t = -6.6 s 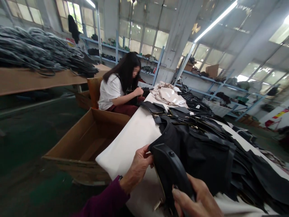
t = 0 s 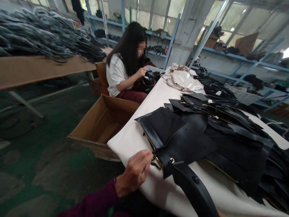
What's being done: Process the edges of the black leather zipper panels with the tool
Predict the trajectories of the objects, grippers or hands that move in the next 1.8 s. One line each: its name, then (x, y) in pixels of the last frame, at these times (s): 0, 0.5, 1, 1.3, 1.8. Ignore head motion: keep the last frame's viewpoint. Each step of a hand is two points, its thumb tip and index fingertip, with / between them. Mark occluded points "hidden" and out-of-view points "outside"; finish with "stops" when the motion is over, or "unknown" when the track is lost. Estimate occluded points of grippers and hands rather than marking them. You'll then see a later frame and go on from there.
black handheld edge tool: hidden hidden (228, 179) (224, 167) (228, 175)
left hand: (148, 160)/(154, 153) (141, 117)/(138, 110) (177, 137)/(177, 135) (180, 139)/(182, 139) (181, 142)/(184, 142)

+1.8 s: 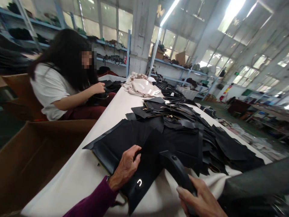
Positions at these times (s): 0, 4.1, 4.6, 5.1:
black handheld edge tool: (178, 172) (194, 199) (185, 182) (178, 193)
black leather zipper panel: (126, 154) (161, 165) (159, 157) (167, 155)
left hand: (140, 155)/(144, 153) (149, 146)/(149, 148) (147, 138)/(146, 142) (137, 163)/(139, 166)
right hand: (178, 183)/(183, 192) outside (188, 215)/outside outside

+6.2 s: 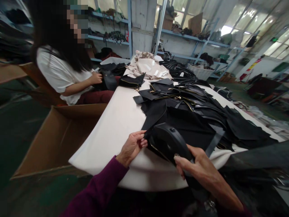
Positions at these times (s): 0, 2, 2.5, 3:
black handheld edge tool: (174, 143) hidden hidden (209, 205)
black leather zipper panel: (181, 130) (170, 137) (145, 112) (147, 134)
left hand: (146, 136)/(148, 133) (152, 137)/(151, 132) (144, 130)/(154, 121) (145, 155)/(153, 147)

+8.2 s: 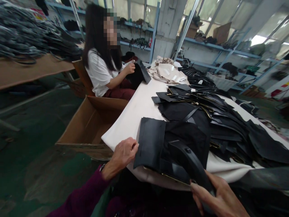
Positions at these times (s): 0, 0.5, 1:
black handheld edge tool: (190, 164) (189, 170) (188, 176)
black leather zipper panel: (169, 148) (167, 158) (167, 172)
left hand: (141, 143)/(138, 149) (159, 125)/(158, 124) (164, 140)/(161, 141)

